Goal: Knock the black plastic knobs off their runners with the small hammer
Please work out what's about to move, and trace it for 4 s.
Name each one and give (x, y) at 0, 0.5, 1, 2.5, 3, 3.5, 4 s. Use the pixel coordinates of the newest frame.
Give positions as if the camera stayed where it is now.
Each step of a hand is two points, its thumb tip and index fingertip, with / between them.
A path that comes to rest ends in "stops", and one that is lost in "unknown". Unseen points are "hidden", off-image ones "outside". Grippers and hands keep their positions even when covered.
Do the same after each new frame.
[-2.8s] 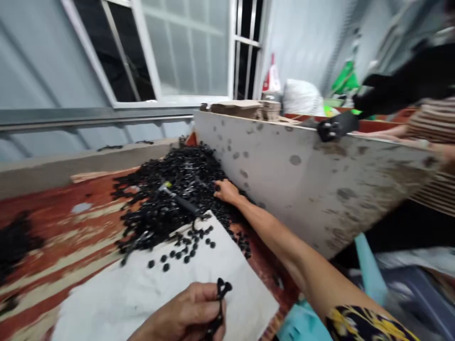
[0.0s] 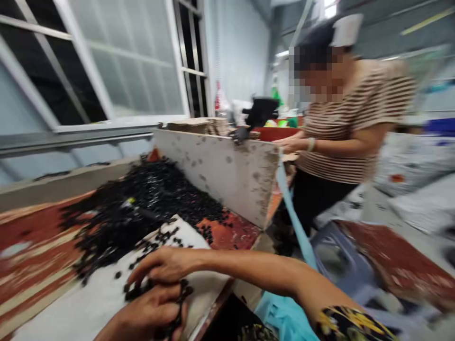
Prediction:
black branched plastic runner: hidden (170, 321) (167, 320) outside outside (79, 337) outside
bunch of small black plastic knobs: (153, 260) (147, 268) (147, 268) (129, 294) (129, 295) (141, 286) (136, 291)
right hand: (157, 272)/(135, 286) (184, 216)/(186, 202) (188, 214)/(188, 207) (132, 283)/(121, 296) (147, 285)/(131, 302) (146, 299)/(131, 317) (156, 294)/(146, 306)

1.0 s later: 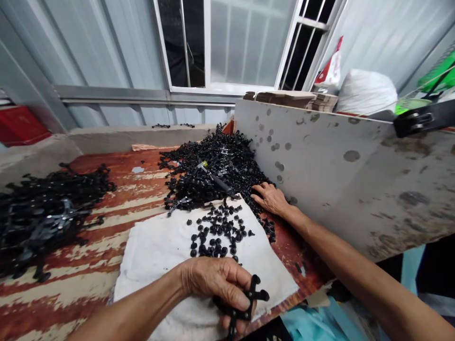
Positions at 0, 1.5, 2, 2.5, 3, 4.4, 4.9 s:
black branched plastic runner: (243, 305) (239, 337) outside (179, 268) (161, 279) (148, 288) (145, 281)
bunch of small black plastic knobs: (218, 231) (201, 243) (200, 244) (211, 244) (205, 244) (201, 249) (200, 246)
left hand: (250, 307)/(245, 315) outside outside (196, 255)/(191, 256) (173, 270)/(185, 261) (164, 283)/(175, 273) (161, 272)/(171, 267)
right hand: (252, 195)/(253, 188) (203, 235)/(193, 239) (214, 244)/(200, 249) (212, 257)/(198, 261) (220, 257)/(209, 260) (204, 261)/(190, 262) (202, 261)/(191, 260)

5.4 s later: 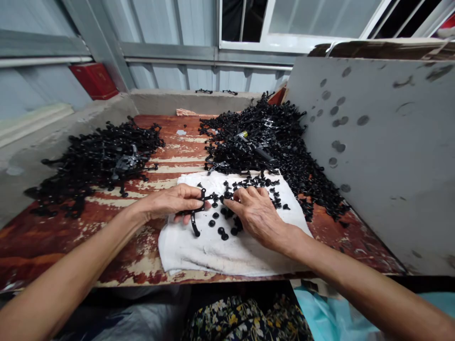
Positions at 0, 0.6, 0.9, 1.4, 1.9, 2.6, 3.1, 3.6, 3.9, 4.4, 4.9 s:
black branched plastic runner: (194, 210) (191, 206) (179, 212) (179, 222) (179, 221) (201, 198) (193, 199) (192, 205) stops
left hand: (210, 206)/(209, 208) (207, 201)/(204, 204) (192, 205)/(193, 211) (192, 212)/(194, 219) (193, 211)/(194, 217) (216, 194)/(215, 195) (208, 193)/(207, 196) (205, 199)/(205, 202) (202, 198)/(201, 203) stops
right hand: (236, 207)/(227, 208) (223, 193)/(215, 197) (227, 186)/(216, 177) (205, 206)/(209, 184) (237, 204)/(237, 185) (232, 206)/(231, 187) (218, 200)/(217, 183) unknown

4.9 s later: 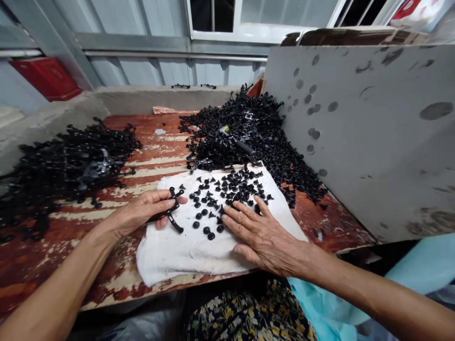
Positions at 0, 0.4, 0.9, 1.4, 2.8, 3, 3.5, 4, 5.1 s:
right hand: (234, 245)/(222, 219) (261, 238)/(249, 214) (246, 219)/(238, 198) (238, 204)/(235, 185) (217, 228)/(207, 212) (214, 235)/(205, 219) (209, 240)/(200, 221) (222, 253)/(209, 234) (214, 246)/(211, 230)

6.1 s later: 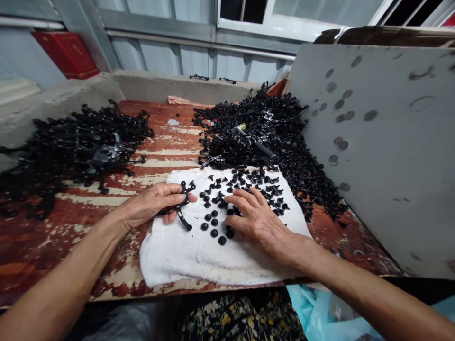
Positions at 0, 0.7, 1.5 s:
right hand: (237, 223)/(229, 226) (237, 209)/(220, 203) (240, 207)/(220, 202)

